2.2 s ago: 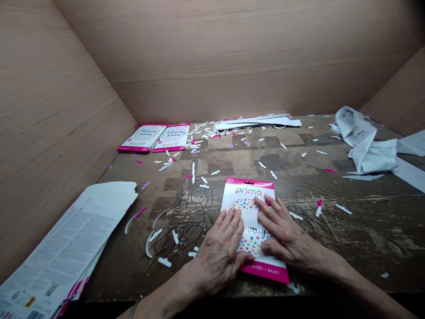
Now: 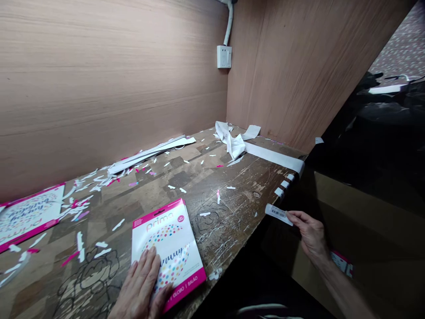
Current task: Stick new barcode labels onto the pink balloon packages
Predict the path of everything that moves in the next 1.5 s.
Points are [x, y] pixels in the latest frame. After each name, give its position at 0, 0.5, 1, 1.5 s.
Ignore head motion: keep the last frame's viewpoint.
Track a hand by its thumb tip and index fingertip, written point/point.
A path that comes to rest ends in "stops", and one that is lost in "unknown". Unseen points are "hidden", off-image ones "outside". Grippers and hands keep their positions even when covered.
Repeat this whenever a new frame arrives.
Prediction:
banded bundle of pink balloon packages: [166, 253] [167, 265] [161, 272] [162, 271]
white barcode label: [279, 214] [186, 246] [168, 258] [167, 259]
left hand: [160, 289]/[158, 258] [171, 298]/[160, 266] [172, 300]/[146, 263] [171, 301]/[150, 262]
right hand: [284, 215]/[285, 214] [192, 237]/[199, 237] [167, 254]/[179, 249] [170, 253]/[177, 253]

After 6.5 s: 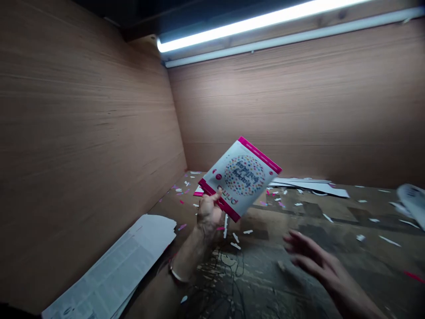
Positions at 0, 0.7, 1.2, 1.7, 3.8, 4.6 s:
stack of pink balloon packages: [240, 177] [280, 233] [269, 260] [275, 224] [293, 248] [286, 290]
pink balloon package: hidden [213, 188] [213, 188] [213, 188] [208, 166] [285, 279]
left hand: [222, 190]/[218, 184] [240, 231]/[245, 223] [248, 256]/[248, 243] [253, 261]/[246, 220] [203, 163]/[201, 163] [324, 273]/[315, 273]
right hand: [297, 255]/[291, 238] [305, 240]/[322, 201] [298, 254]/[292, 249] [302, 239]/[302, 230] [303, 251]/[302, 245] [326, 295]/[309, 286]

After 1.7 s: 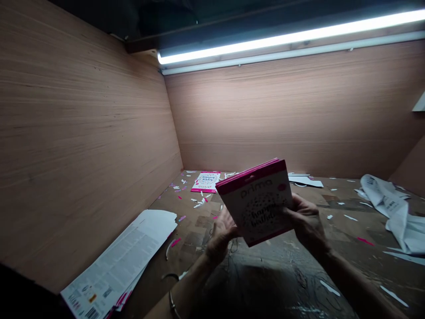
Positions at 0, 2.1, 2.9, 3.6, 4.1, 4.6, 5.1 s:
stack of pink balloon packages: [258, 203] [275, 226] [265, 246] [270, 249] [283, 264] [282, 264] [294, 275]
pink balloon package: [207, 182] [202, 165] [267, 245] [260, 253] hidden hidden hidden
left hand: [241, 228]/[236, 203] [198, 161]/[196, 162] [286, 226]/[282, 229] [248, 242]/[246, 253] [282, 301]/[271, 264] [282, 302]/[269, 264] [298, 279]/[287, 270]
right hand: [277, 210]/[278, 206] [281, 225]/[282, 225] [293, 247]/[283, 246] [287, 271]/[283, 271] [292, 291]/[293, 276] [293, 288]/[294, 271] [316, 290]/[313, 266]

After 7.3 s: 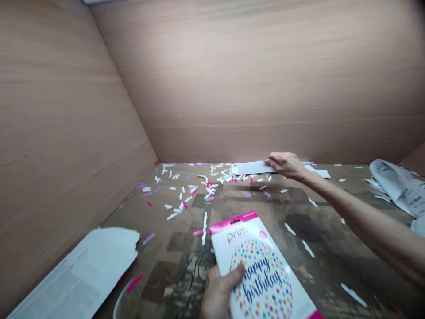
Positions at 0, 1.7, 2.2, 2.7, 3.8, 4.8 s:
stack of pink balloon packages: [259, 276] hidden [260, 284] [262, 291] [259, 285] [254, 279]
white paper band strip: [259, 167] [260, 160] [293, 128] [303, 270] [293, 260] [283, 261]
long white paper strip: hidden hidden [272, 221] [272, 221] [256, 189] [258, 190]
right hand: [268, 163]/[271, 166] [260, 153]/[256, 154] [293, 123]/[285, 123] [306, 264]/[303, 263] [267, 197]/[266, 194] [246, 184]/[251, 183]

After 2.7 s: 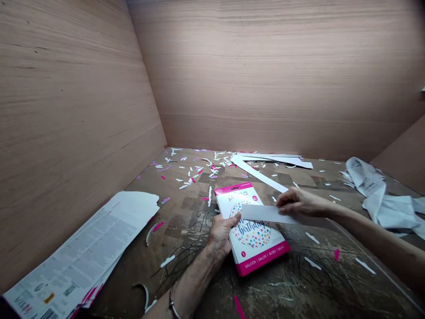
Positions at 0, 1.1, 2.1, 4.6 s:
stack of pink balloon packages: [250, 227] [248, 224] [246, 222] [246, 218]
white paper band strip: [279, 214] [273, 209] [266, 211] [270, 213]
long white paper strip: [259, 175] [252, 169] [253, 172] [262, 157]
right hand: [281, 212]/[280, 214] [259, 178]/[259, 177] [243, 168]/[247, 168] [250, 155]/[252, 153]

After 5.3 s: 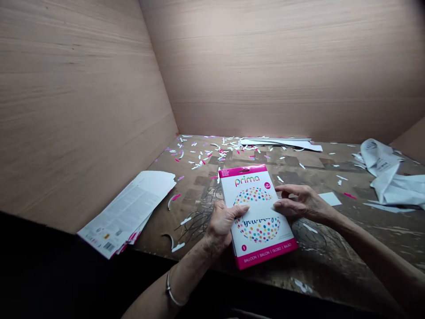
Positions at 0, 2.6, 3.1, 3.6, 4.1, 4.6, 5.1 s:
stack of pink balloon packages: [256, 215] [253, 208] [288, 210] [272, 228] [266, 226] stops
white paper band strip: [264, 209] [256, 204] [293, 204] [271, 222] [267, 222] [265, 220] [262, 220]
left hand: [252, 208]/[251, 198] [233, 200]/[229, 190] [238, 205]/[243, 204] [247, 217]/[245, 225] [257, 229]/[258, 230] [253, 221]/[256, 224] [261, 240]/[268, 227]
right hand: [277, 202]/[271, 195] [273, 201]/[267, 198] [306, 208]/[301, 202] [281, 222]/[288, 236] [278, 226]/[270, 223] [274, 240]/[263, 224] [275, 241]/[263, 219]

